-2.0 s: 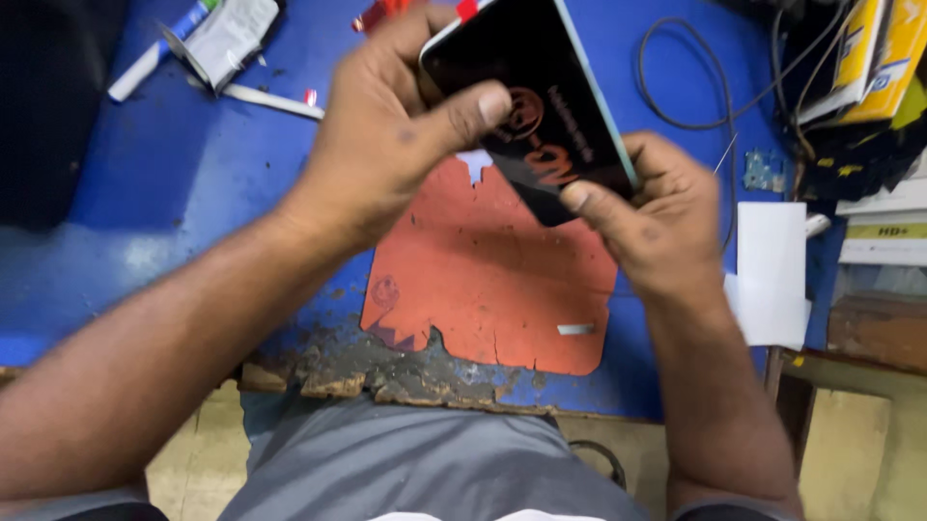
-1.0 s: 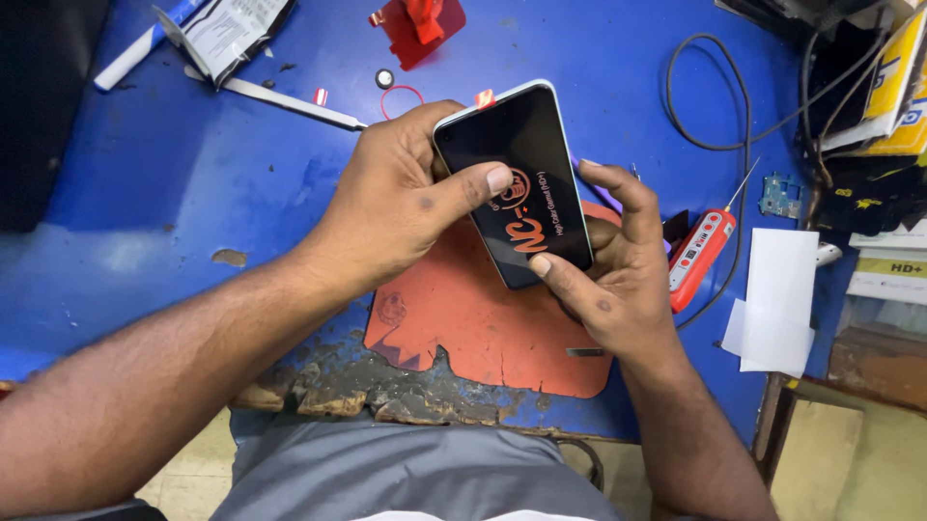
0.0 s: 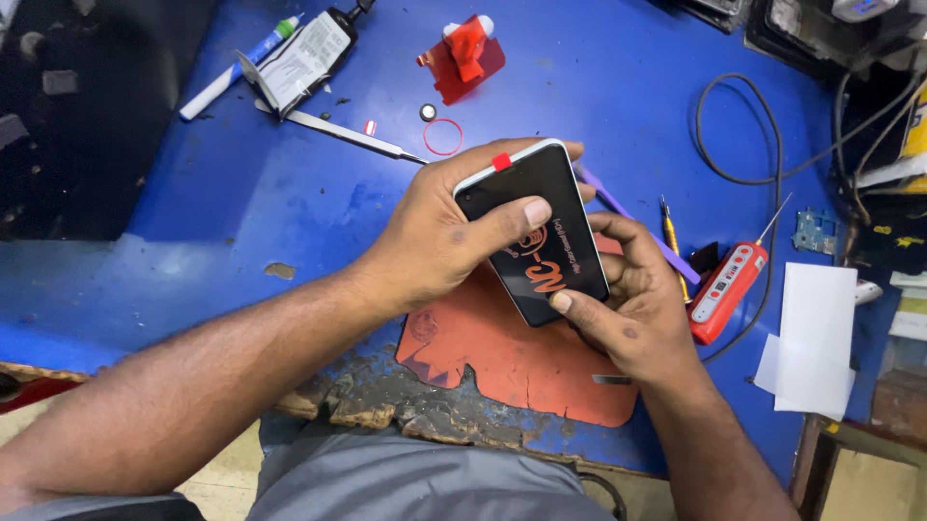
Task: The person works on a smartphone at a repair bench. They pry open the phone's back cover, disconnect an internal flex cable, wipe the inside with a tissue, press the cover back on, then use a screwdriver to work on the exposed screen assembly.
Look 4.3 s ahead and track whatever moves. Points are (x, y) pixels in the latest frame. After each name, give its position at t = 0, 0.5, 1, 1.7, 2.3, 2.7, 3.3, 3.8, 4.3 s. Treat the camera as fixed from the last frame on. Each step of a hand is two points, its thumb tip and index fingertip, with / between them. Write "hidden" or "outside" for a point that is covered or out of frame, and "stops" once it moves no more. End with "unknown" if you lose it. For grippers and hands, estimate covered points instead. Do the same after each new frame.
light blue smartphone with printed screen film: (533, 232) (534, 231) (546, 233) (550, 253) (548, 248) (543, 246) (541, 251) (547, 249) (530, 256)
left hand: (543, 209)/(571, 151) (543, 209)/(573, 154) (535, 229)/(566, 186) (501, 251)/(544, 230) (499, 247)/(532, 220) (503, 243)/(520, 212) (517, 242)/(522, 211) (517, 245)/(525, 214) (510, 256)/(523, 225)
right hand: (559, 294)/(578, 222) (560, 291)/(563, 242) (578, 286)/(586, 242) (621, 287)/(625, 257) (619, 292)/(627, 265) (626, 296)/(625, 271) (622, 292)/(619, 269) (621, 291)/(625, 261) (584, 312)/(583, 271)

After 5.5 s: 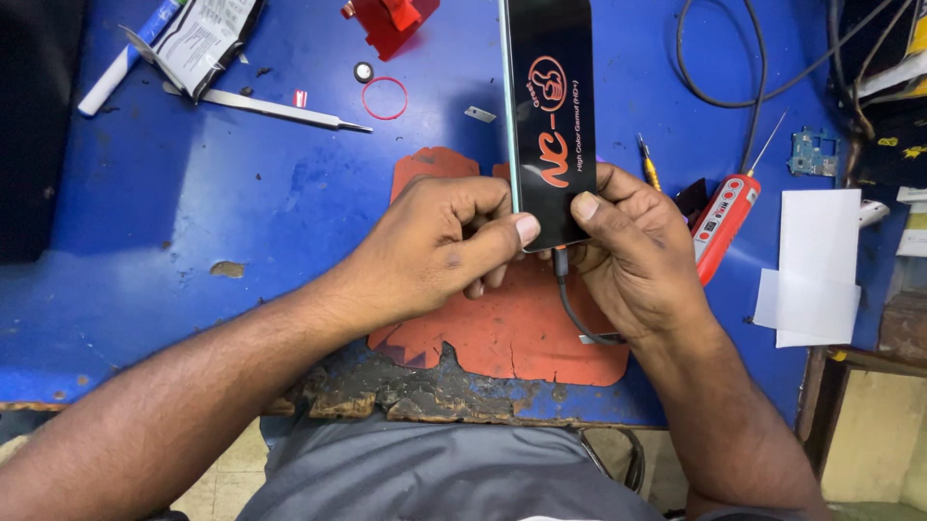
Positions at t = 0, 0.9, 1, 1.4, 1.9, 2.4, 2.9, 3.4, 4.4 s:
light blue smartphone with printed screen film: (550, 116) (593, 122) (594, 123) (562, 136) (562, 137) (557, 146) (544, 166) (508, 192) (492, 168)
left hand: (529, 226)/(501, 260) (514, 243)/(478, 248) (516, 246)/(477, 251) (518, 227)/(490, 263) (519, 233)/(489, 260) (515, 206)/(477, 229) (503, 193)/(494, 186) (483, 170)/(484, 150) (458, 143)/(461, 118)
right hand: (583, 196)/(560, 176) (555, 239)/(561, 168) (553, 244)/(559, 165) (555, 234)/(542, 174) (550, 238)/(543, 171) (535, 257)/(540, 166) (523, 268)/(534, 177) (513, 279)/(513, 206) (522, 272)/(577, 161)

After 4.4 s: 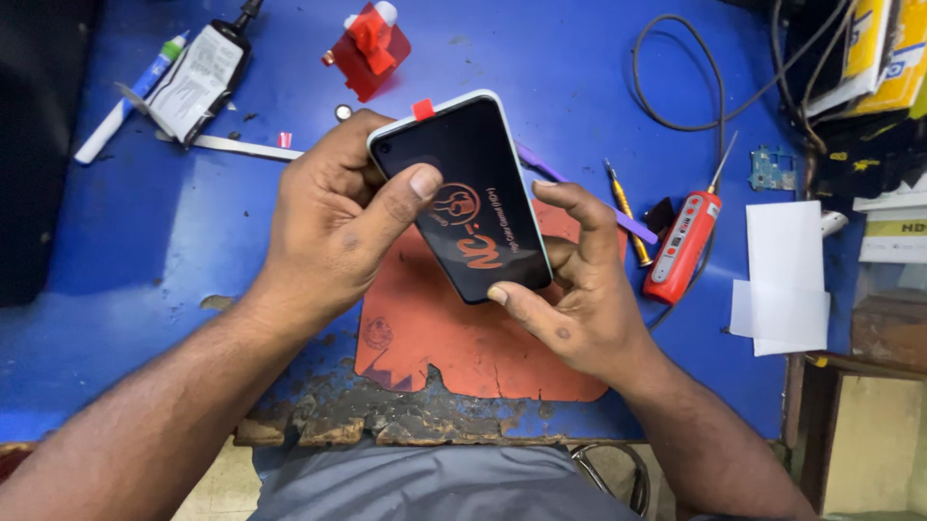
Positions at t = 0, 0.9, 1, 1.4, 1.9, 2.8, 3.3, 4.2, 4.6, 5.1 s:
light blue smartphone with printed screen film: (463, 197) (449, 214) (448, 217) (448, 213) (446, 210) (458, 202) (457, 195) (418, 159) (374, 124) (360, 109)
left hand: (428, 177)/(431, 154) (460, 224)/(464, 208) (463, 228)/(461, 213) (465, 221)/(463, 206) (463, 216)/(464, 212) (476, 228)/(485, 212) (483, 250)/(495, 232) (462, 210)/(470, 206) (431, 171)/(427, 155) (418, 166)/(405, 133)
right hand: (499, 293)/(543, 187) (491, 304)/(515, 201) (490, 306)/(511, 203) (491, 301)/(512, 196) (504, 295)/(523, 197) (503, 285)/(536, 171) (501, 283)/(524, 176) (492, 270)/(503, 258) (507, 261)/(516, 256) (531, 255)/(536, 215)

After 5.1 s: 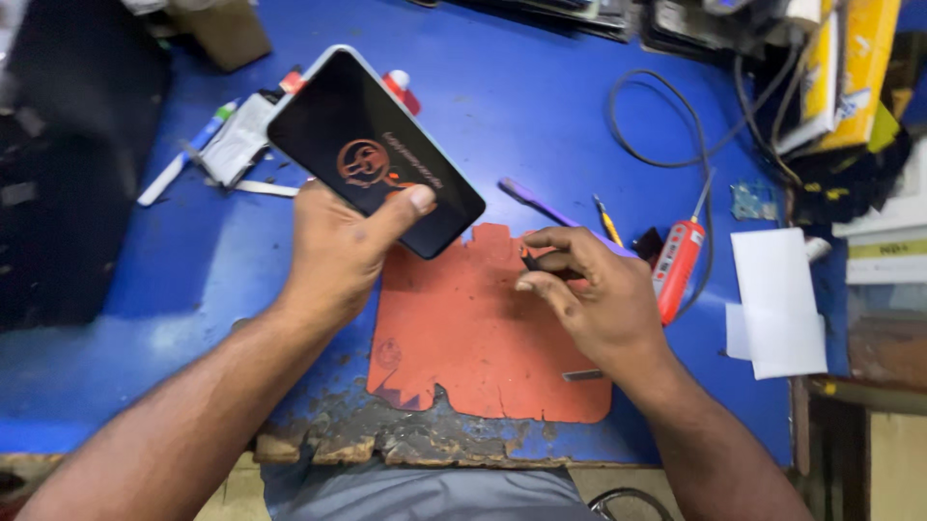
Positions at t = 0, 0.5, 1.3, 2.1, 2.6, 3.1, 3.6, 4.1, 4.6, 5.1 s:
light blue smartphone with printed screen film: (375, 151) (387, 165) (415, 184) (417, 189) (413, 188) (418, 190) (436, 208) (453, 222) (459, 230) (465, 259)
left hand: (423, 196)/(413, 169) (435, 213)/(420, 176) (447, 224)/(448, 203) (457, 240)/(457, 218) (448, 227)/(451, 211) (452, 234)/(456, 217) (469, 257)/(474, 243) (482, 273)/(487, 263) (488, 282)/(492, 269) (449, 259)/(454, 218)
right hand: (527, 276)/(531, 240) (523, 283)/(519, 267) (504, 296)/(500, 291) (500, 301)/(499, 294) (533, 263)/(522, 252) (528, 265)/(516, 255) (518, 279)/(503, 262) (506, 292)/(494, 279) (505, 297)/(496, 285) (508, 309)/(509, 288)

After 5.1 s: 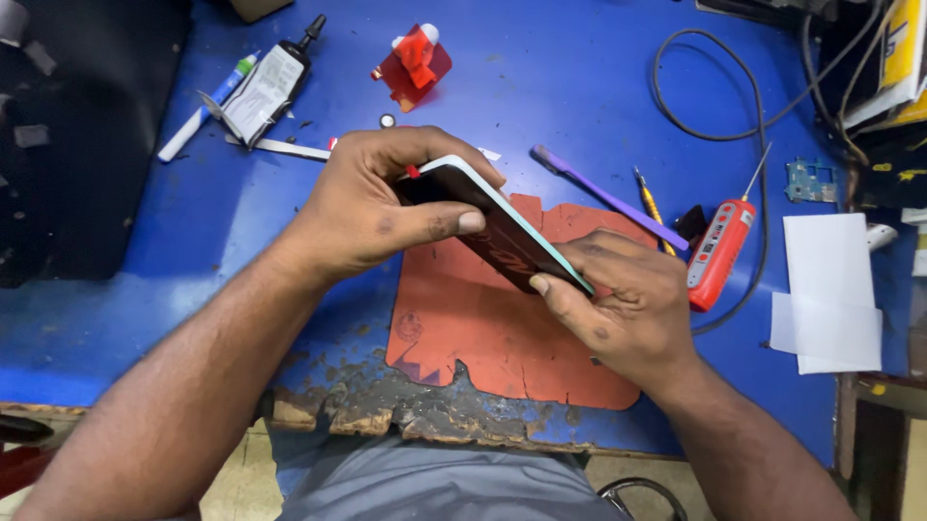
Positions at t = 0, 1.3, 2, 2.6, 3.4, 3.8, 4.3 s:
light blue smartphone with printed screen film: (495, 226) (493, 203) (492, 207) (491, 207) (505, 211) (506, 220) (505, 223)
left hand: (479, 224)/(486, 180) (486, 184)/(495, 163) (490, 189)/(500, 174) (491, 189)/(500, 173) (497, 192)/(509, 169) (491, 195)/(509, 152) (491, 206)/(512, 176)
right hand: (540, 283)/(542, 260) (542, 261)/(521, 240) (537, 265)/(522, 250) (536, 265)/(522, 252) (544, 260)/(543, 211) (544, 263)/(543, 211) (544, 269)/(546, 219)

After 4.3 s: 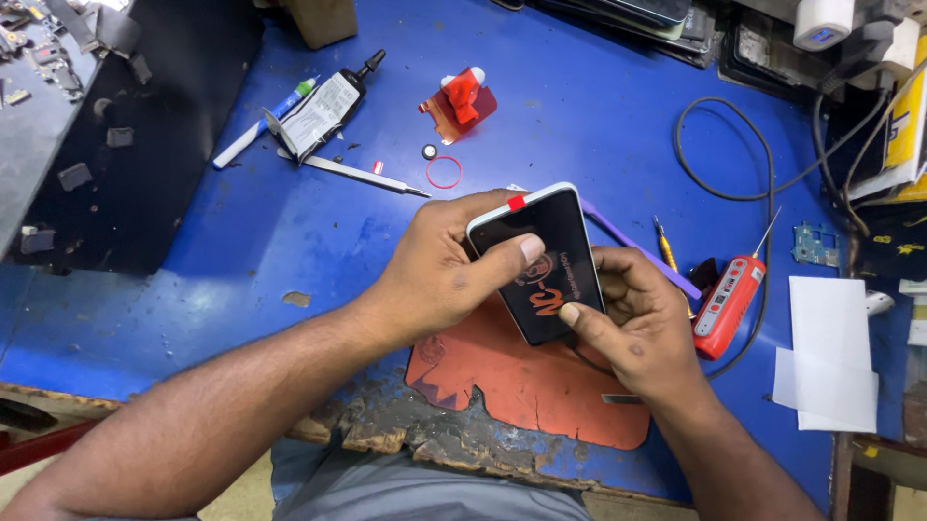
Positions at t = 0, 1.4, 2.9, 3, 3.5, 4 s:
light blue smartphone with printed screen film: (537, 263) (556, 263) (532, 263) (532, 264) (546, 247) (543, 250)
left hand: (530, 247)/(551, 221) (508, 250)/(533, 231) (515, 246)/(542, 200) (515, 244)/(539, 201) (536, 244)/(540, 210) (529, 246)/(533, 212)
right hand: (567, 310)/(573, 262) (597, 290)/(600, 263) (567, 311)/(582, 237) (567, 310)/(582, 237) (582, 297)/(601, 230) (579, 297)/(601, 229)

